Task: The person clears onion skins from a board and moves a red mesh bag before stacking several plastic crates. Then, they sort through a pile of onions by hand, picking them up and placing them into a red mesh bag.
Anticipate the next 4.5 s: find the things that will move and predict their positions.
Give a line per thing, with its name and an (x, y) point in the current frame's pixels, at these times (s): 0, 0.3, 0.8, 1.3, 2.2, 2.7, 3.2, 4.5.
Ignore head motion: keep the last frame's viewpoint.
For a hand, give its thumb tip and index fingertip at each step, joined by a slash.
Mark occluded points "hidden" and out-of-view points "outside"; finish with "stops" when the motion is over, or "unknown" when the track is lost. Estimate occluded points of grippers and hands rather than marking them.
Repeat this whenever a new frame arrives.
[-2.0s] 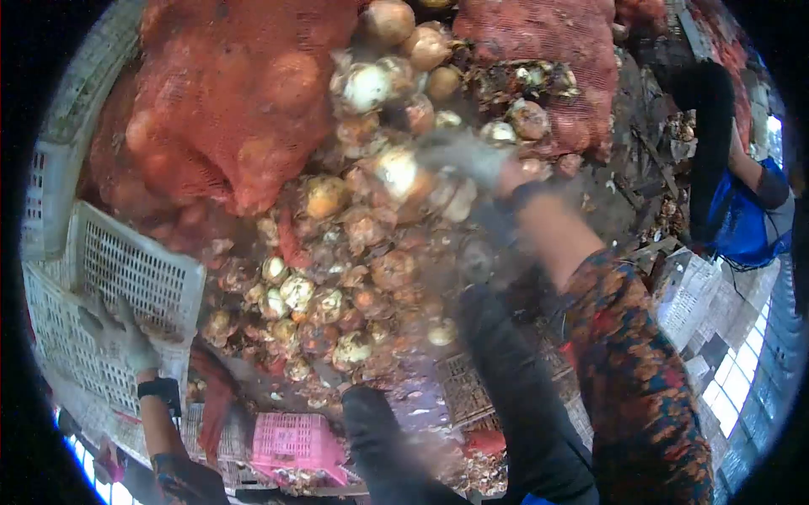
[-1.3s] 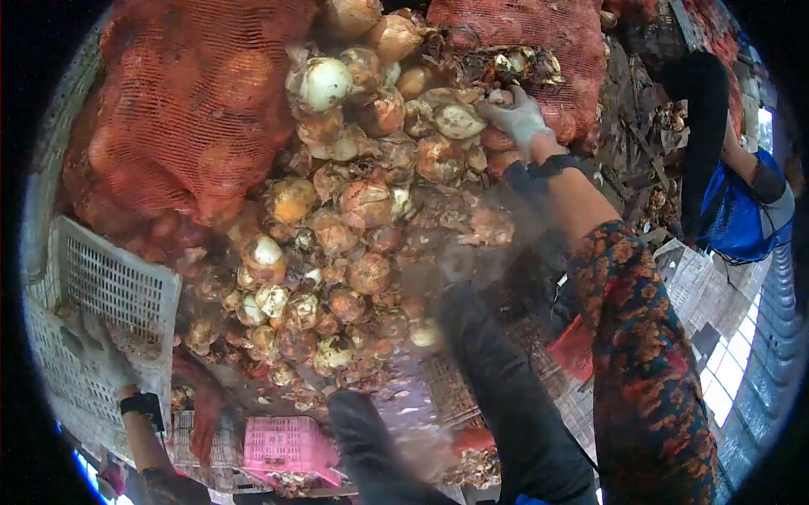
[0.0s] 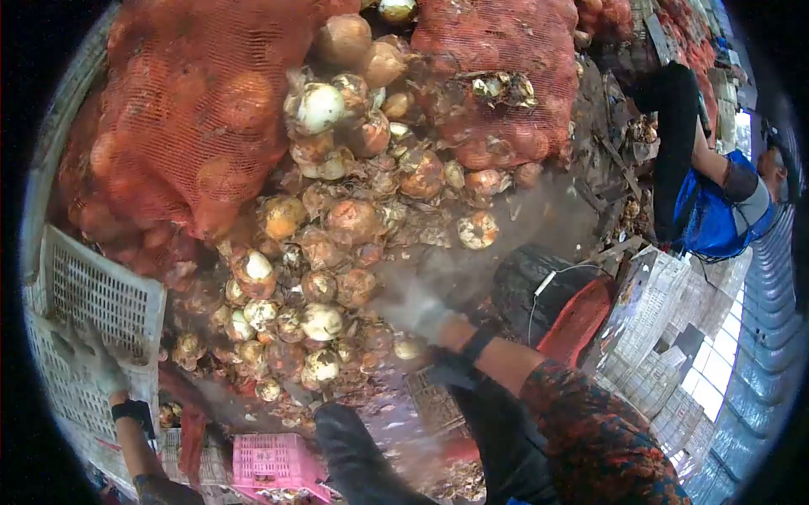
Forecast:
dirt-speckled white onion: (477, 230) (475, 231) (440, 235) (372, 313) (226, 311) stops
large pale onion: (317, 107) (317, 107) (317, 107) (317, 107) (317, 107) (317, 107) (317, 107) (335, 122)
right hand: (378, 301)/(387, 268) (477, 234)/(484, 202) (439, 244)/(444, 223) (373, 324)/(366, 294) (400, 224)/(428, 188) (372, 311)/(358, 291) (271, 208)/(288, 153) (310, 146)/(324, 119)

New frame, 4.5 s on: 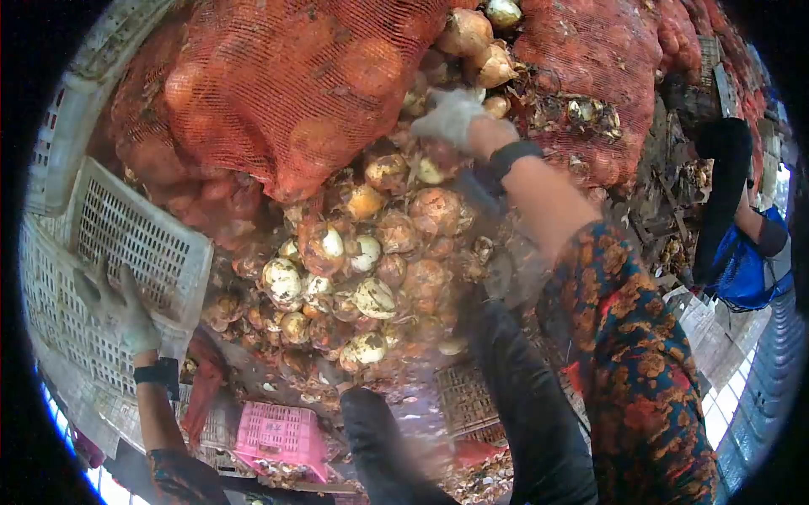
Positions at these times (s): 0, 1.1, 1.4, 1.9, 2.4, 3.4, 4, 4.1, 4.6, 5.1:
clump of onion skins and scraps: (587, 116) (587, 116) (587, 116) (582, 114) (574, 152) hidden hidden hidden hidden hidden
large pale onion: (442, 111) (431, 157) stops
left hand: (119, 268)/(100, 257) (125, 269)/(104, 255) (121, 267)/(99, 257) (122, 265)/(101, 251) (123, 251)/(100, 242) (126, 254)/(92, 248) (131, 315)/(99, 292) (128, 312)/(97, 291) (130, 314)/(102, 294) (126, 313)/(94, 296)
right hand: (422, 129)/(433, 106) (313, 245)/(315, 219) (446, 216)/(443, 203) (571, 110)/(607, 96) (580, 148)/(583, 138) (546, 406)/(562, 388) (417, 291)/(426, 266) (427, 298)/(426, 265) (423, 318)/(405, 286) (366, 304)/(381, 267)

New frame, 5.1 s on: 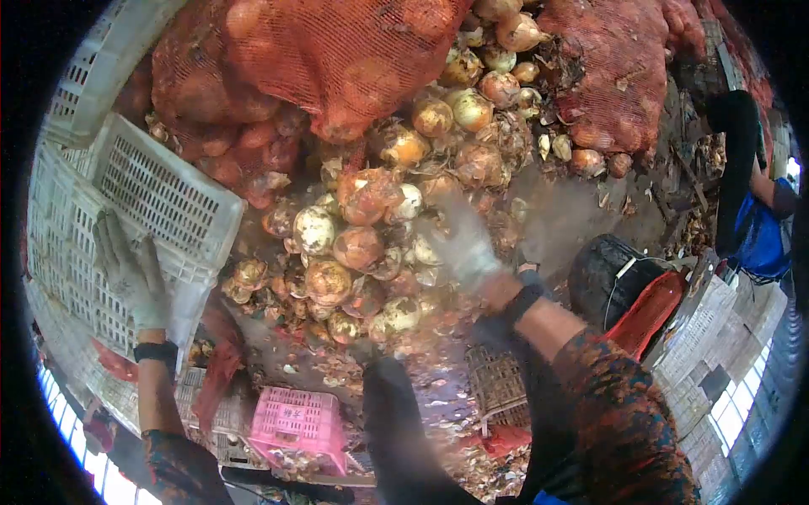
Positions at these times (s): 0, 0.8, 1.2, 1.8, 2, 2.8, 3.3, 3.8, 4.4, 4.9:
reddish-brown onion: (587, 162) (587, 162) (587, 162) (587, 162) (587, 162) (587, 162) (554, 177) (398, 315) hidden hidden
small brown onion: (619, 164) (619, 164) (619, 164) (619, 164) (619, 164) (619, 164) (619, 164) (619, 164) (617, 165) (560, 196)
right hand: (418, 233)/(431, 199) (379, 302)/(378, 268) (494, 122)/(519, 109) (495, 146)/(511, 129) (482, 147)/(504, 128) (511, 192)/(517, 174) (556, 165)/(567, 156) (423, 313)/(423, 275) (603, 172)/(608, 150) (558, 204)/(549, 198)

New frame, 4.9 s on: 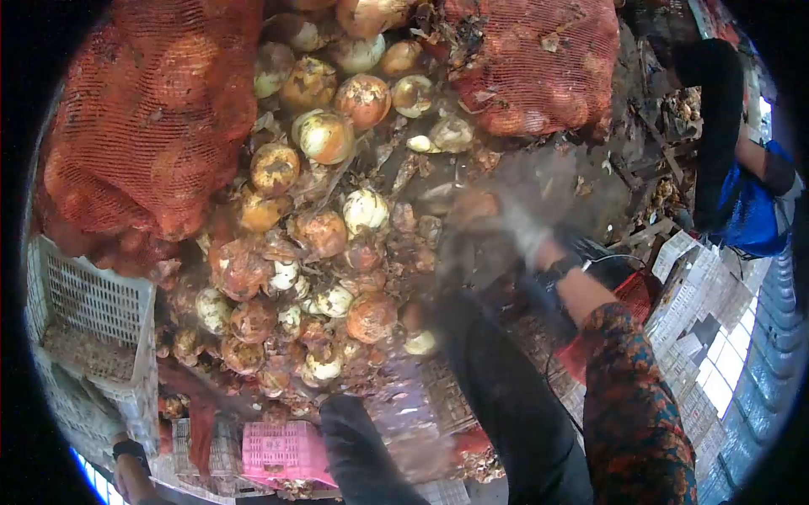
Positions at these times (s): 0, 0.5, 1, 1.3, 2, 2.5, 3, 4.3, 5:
large red mesh bag of onions: (154, 116) (154, 116) (154, 116) (154, 116) (154, 116) (154, 116) (154, 116) (158, 46) (46, 182)
dark reddish onion: hidden (599, 126) (590, 142) (472, 218) hidden hidden hidden hidden hidden
large tan onion: hidden hidden outside outside outside (298, 74) (199, 285) hidden hidden
right hand: (471, 223)/(465, 209) (590, 146)/(595, 150) (589, 167)/(586, 159) (497, 248)/(493, 243) outside (281, 58)/(300, 51) (284, 145)/(292, 102) (129, 212)/(136, 190) (49, 321)/(55, 279)

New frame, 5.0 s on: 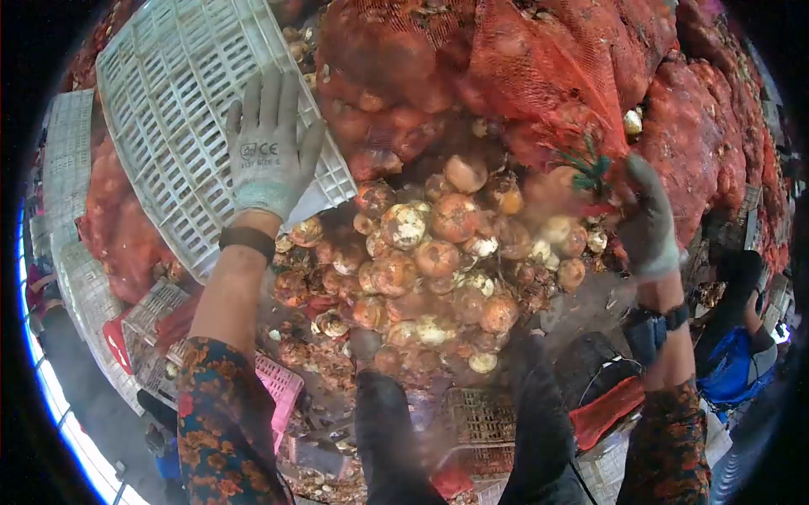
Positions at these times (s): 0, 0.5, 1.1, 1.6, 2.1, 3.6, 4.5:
large red mesh bag of onions: (562, 69) (569, 64) (565, 74) (588, 65) (590, 61) (527, 108) (527, 108)
right hand: (638, 168)/(623, 154) (593, 194)/(586, 191) (537, 173)/(532, 175) (653, 160)/(652, 168) (598, 177)/(601, 175) (585, 154)/(596, 141) (583, 195)/(589, 180)

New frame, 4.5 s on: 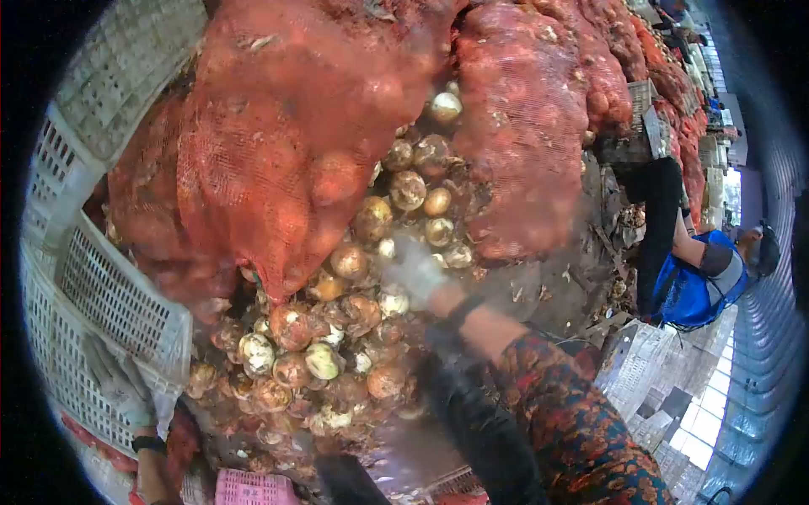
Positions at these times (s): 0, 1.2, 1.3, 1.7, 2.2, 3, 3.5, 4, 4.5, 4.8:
pale yellow onion: hidden hidden hidden hidden hidden (387, 295) (391, 286) (265, 435) (250, 436) (250, 436)
orange-brown onion: hidden hidden hidden hidden hidden hidden hidden (402, 296) (405, 282) (330, 413)
right hand: (377, 264)/(386, 233) (365, 340)/(345, 307) (360, 329)/(352, 297) (394, 256)/(387, 235) (402, 287)/(408, 260) (384, 273)/(409, 240) (390, 291)/(402, 264) (359, 368)/(357, 341) (400, 287)/(414, 264) (373, 384)/(369, 348)

